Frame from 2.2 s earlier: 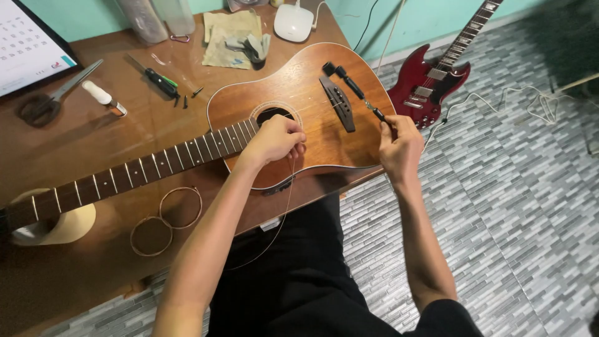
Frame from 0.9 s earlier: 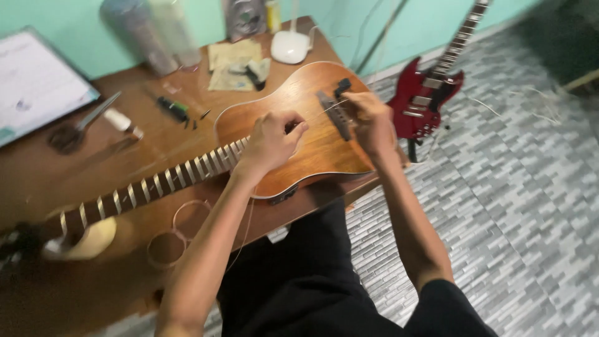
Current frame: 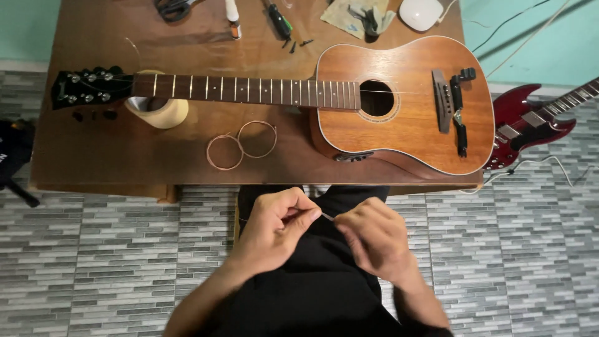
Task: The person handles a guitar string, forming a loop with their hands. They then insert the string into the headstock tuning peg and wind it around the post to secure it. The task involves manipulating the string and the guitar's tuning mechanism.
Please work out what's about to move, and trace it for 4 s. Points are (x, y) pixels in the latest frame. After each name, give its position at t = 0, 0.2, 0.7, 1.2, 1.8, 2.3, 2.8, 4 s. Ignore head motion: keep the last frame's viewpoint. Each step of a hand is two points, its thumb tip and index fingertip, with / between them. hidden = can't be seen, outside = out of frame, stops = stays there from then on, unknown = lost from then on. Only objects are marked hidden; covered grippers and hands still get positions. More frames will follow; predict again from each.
bronze guitar string: (327, 216) (330, 207) (348, 194) (300, 132) (391, 207) (289, 198) (341, 168) (326, 200)
left hand: (318, 211)/(315, 221) (320, 205)/(316, 211) (355, 261)/(362, 210) (230, 150)/(233, 171) (349, 236)/(339, 253) (299, 156)/(302, 161) (289, 154)/(295, 172) (319, 187)/(311, 213)
right hand: (339, 225)/(336, 222) (351, 221)/(344, 215) (364, 186)/(383, 180) (578, 234)/(570, 214) (519, 243)/(500, 260) (324, 212)/(327, 204) (360, 199)/(354, 185) (329, 198)/(337, 202)

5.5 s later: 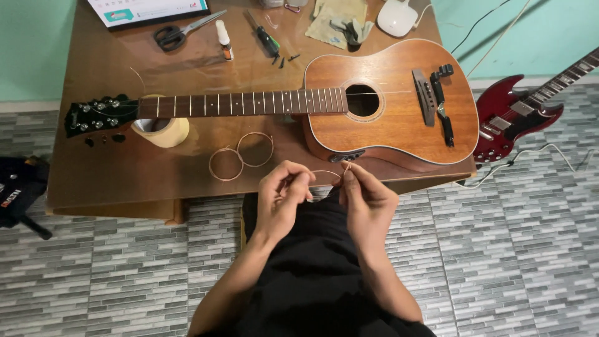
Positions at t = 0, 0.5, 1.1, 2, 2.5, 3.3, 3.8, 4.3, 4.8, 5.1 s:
bronze guitar string: (327, 178) (328, 177) (314, 206) (314, 215) (324, 211) (321, 226) (323, 213) (317, 215) (318, 217) (313, 225)
left hand: (305, 175)/(313, 178) (326, 190)/(324, 191) (316, 183)/(321, 190) (318, 193)/(320, 202) (319, 195)/(316, 173) (325, 206)/(327, 212) (320, 201)/(323, 192) (313, 201)/(322, 202) (315, 200)/(319, 199) (315, 207)/(320, 212)
right hand: (347, 173)/(342, 163) (342, 182)/(334, 167) (330, 195)/(322, 191) (326, 198)/(322, 195) (336, 198)/(333, 200) (330, 206)/(330, 208) (332, 193)/(333, 193) (323, 196)/(318, 195) (326, 194)/(320, 197) (323, 209)/(315, 208)

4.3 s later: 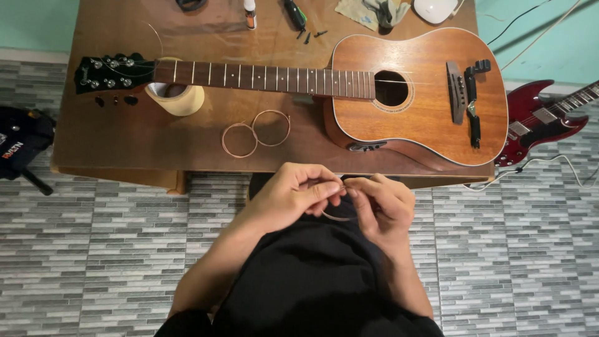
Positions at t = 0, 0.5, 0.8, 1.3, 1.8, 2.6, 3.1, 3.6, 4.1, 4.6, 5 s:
bronze guitar string: (339, 203) (341, 206) (333, 213) (341, 198) (334, 206) (343, 196) (340, 194) (312, 161) (333, 176) (338, 173) (338, 174)
left hand: (337, 188)/(345, 190) (342, 188)/(347, 187) (337, 195)/(341, 200) (341, 182)/(349, 181) (339, 183)/(339, 187) (344, 185)/(348, 180) (342, 178)/(339, 199) (301, 119)/(316, 142) (327, 140)/(312, 167) (330, 142)/(332, 163) (341, 145)/(343, 156)
right hand: (348, 184)/(343, 183) (351, 183)/(343, 185) (347, 198)/(338, 196) (353, 179)/(345, 181) (349, 188)/(341, 188) (357, 184)/(349, 180) (343, 174)/(341, 172) (334, 181)/(330, 187) (341, 157)/(336, 156) (356, 154)/(347, 161) (347, 158)/(343, 153)

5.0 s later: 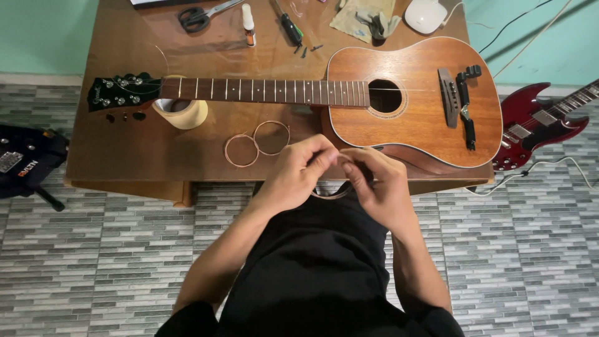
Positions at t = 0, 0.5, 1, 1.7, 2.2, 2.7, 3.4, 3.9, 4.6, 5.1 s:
bronze guitar string: (333, 178) (334, 181) (334, 173) (331, 177) (291, 132) (337, 159) (334, 166) (330, 176) (340, 187) (339, 178)
left hand: (336, 150)/(338, 161) (332, 153)/(332, 173) (330, 147)/(333, 164) (327, 153)/(329, 167) (267, 117)/(280, 124) (332, 147)/(340, 162) (318, 146)/(322, 152) (341, 167)/(338, 181) (332, 165)/(325, 185) (333, 158)/(338, 178)
right hand: (341, 162)/(337, 157) (356, 160)/(347, 157) (346, 168)/(348, 148) (342, 163)/(336, 146) (370, 161)/(363, 151) (343, 158)/(349, 166) (360, 174)/(346, 170) (335, 179)/(314, 170) (364, 161)/(354, 159) (348, 186)/(343, 159)

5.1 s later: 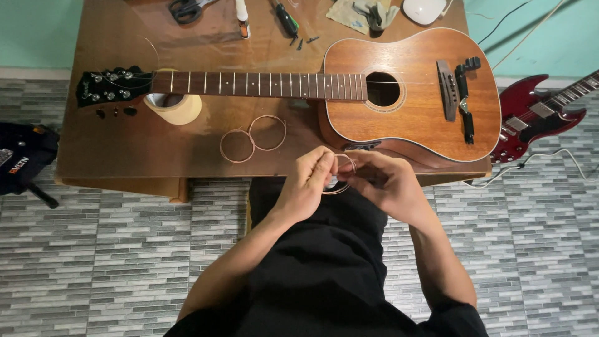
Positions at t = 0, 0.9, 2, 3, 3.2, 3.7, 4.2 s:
bronze guitar string: (337, 174) (331, 174) (337, 171) (336, 185) (335, 185) (329, 184) (333, 189)
left hand: (331, 154)/(336, 175) (323, 152)/(324, 169) (326, 153)/(332, 172) (330, 157)/(340, 178) (336, 184)/(334, 153) (329, 160)/(334, 162) (324, 153)/(339, 170)
right hand: (346, 182)/(341, 155) (365, 156)/(361, 150) (348, 183)/(346, 163) (346, 169)/(342, 166) (348, 169)/(344, 165) (347, 172)/(342, 165) (353, 168)/(345, 165)

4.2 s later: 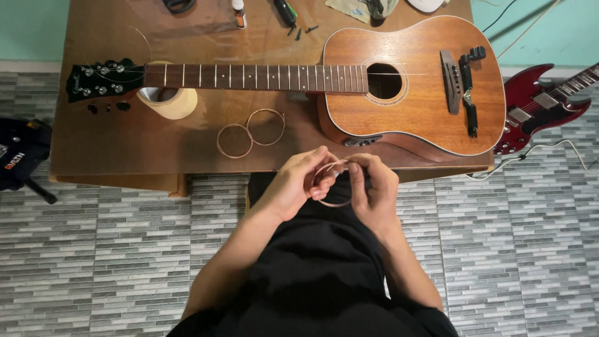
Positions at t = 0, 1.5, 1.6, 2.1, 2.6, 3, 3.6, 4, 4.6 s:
bronze guitar string: (334, 183) (333, 194) (332, 195) (334, 195) (339, 171) (340, 168) (338, 169) (339, 165) (335, 177)
left hand: (325, 147)/(340, 163) (327, 166)/(326, 169) (327, 167)/(328, 172) (329, 187)/(333, 180) (323, 156)/(336, 157) (325, 153)/(336, 157) (321, 155)/(333, 161) (323, 156)/(337, 162) (323, 160)/(333, 172)
right hand: (354, 162)/(346, 159) (340, 170)/(337, 168) (341, 172)/(337, 169) (348, 179)/(342, 176) (384, 151)/(360, 146) (359, 160)/(359, 149) (353, 158)/(355, 150) (351, 162)/(353, 161) (360, 151)/(362, 147)

